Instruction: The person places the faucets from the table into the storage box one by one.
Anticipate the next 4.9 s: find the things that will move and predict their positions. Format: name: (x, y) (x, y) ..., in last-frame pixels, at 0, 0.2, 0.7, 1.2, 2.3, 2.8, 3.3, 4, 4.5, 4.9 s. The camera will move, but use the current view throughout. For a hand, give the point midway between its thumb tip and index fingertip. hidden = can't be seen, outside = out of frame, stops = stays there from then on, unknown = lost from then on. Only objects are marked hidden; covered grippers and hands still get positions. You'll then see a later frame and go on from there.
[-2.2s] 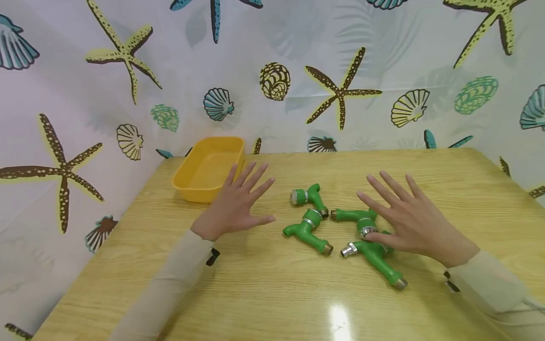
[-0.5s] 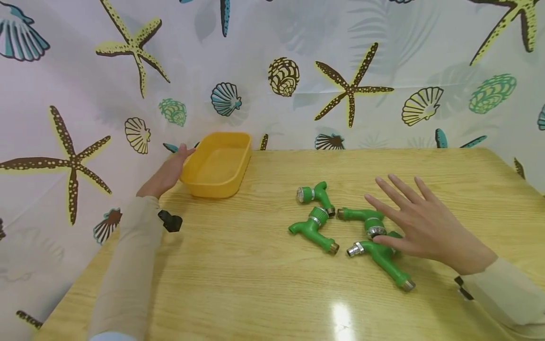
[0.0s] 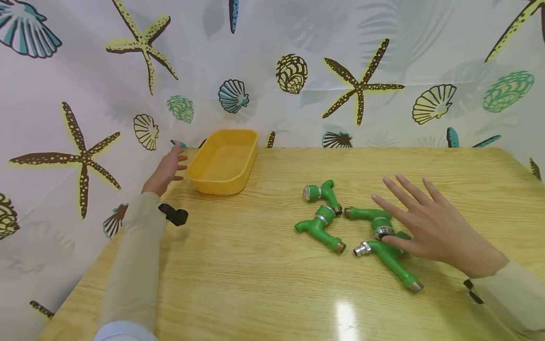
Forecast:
yellow plastic storage box: (223, 161) (223, 161) (225, 161) (224, 161) (238, 164) (246, 167) (253, 173) (269, 187) stops
left hand: (189, 147) (189, 154) (198, 165) (198, 167) (210, 169) (217, 173) (223, 180) (236, 193) stops
right hand: (373, 216) (373, 215) (373, 216) (374, 217) (376, 218) (379, 219) (383, 219) stops

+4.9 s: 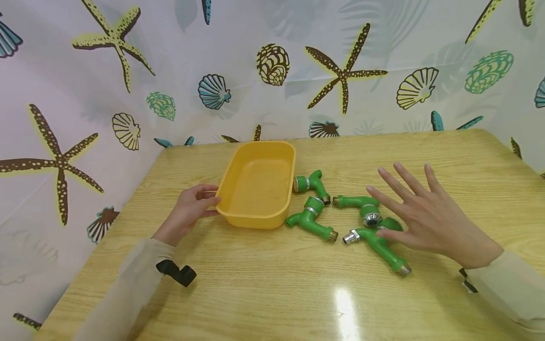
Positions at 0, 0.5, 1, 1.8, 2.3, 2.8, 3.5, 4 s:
right hand: (369, 209) (372, 211) (366, 210) (345, 206) (339, 203) (343, 209) (346, 208) (351, 208)

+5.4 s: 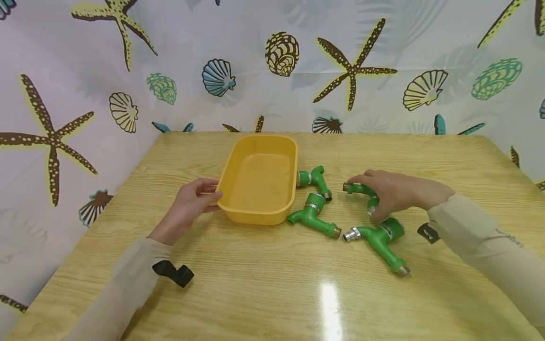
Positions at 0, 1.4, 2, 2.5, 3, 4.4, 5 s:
green faucet with brass thread: (369, 191) (380, 171) (370, 178) (365, 176) (363, 173) (360, 164) (349, 163)
right hand: (358, 199) (367, 178) (357, 184) (351, 182) (351, 180) (346, 170) (337, 168)

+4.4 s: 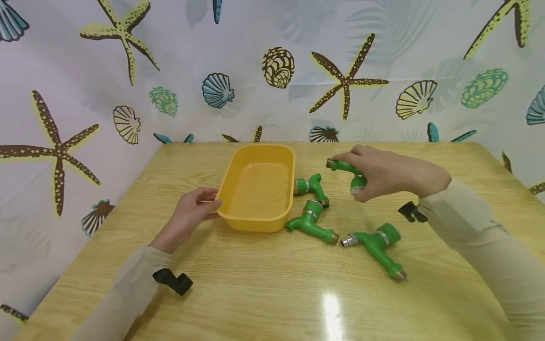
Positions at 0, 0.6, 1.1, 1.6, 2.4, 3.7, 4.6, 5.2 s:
green faucet with brass thread: (353, 170) (343, 169) (340, 167) (339, 163) (314, 162) (279, 174) (263, 190) (260, 194)
right hand: (341, 176) (332, 174) (331, 172) (329, 169) (305, 168) (272, 180) (255, 197) (252, 200)

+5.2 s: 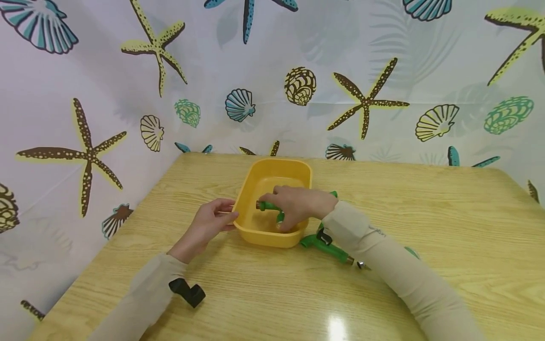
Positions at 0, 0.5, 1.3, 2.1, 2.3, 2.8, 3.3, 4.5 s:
green faucet with brass thread: (277, 207) (278, 218) (277, 219) (284, 218) stops
right hand: (269, 213) (272, 220) (272, 221) (301, 190) (337, 180) (376, 188) (391, 199) (381, 239)

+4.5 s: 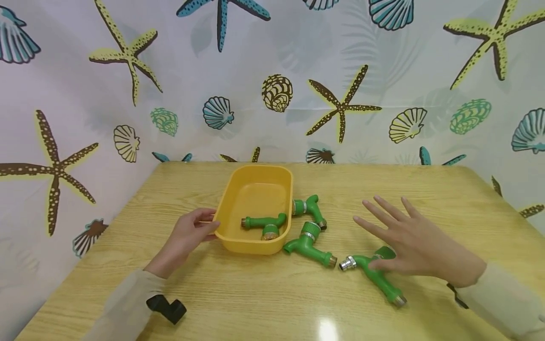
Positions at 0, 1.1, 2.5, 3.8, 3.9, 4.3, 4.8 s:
green faucet with silver nozzle: (373, 268) (372, 270) (378, 267) (390, 222) (388, 221) (383, 221) (377, 216)
right hand: (358, 239) (356, 266) (361, 260) (370, 217) (368, 216) (365, 214) (358, 209)

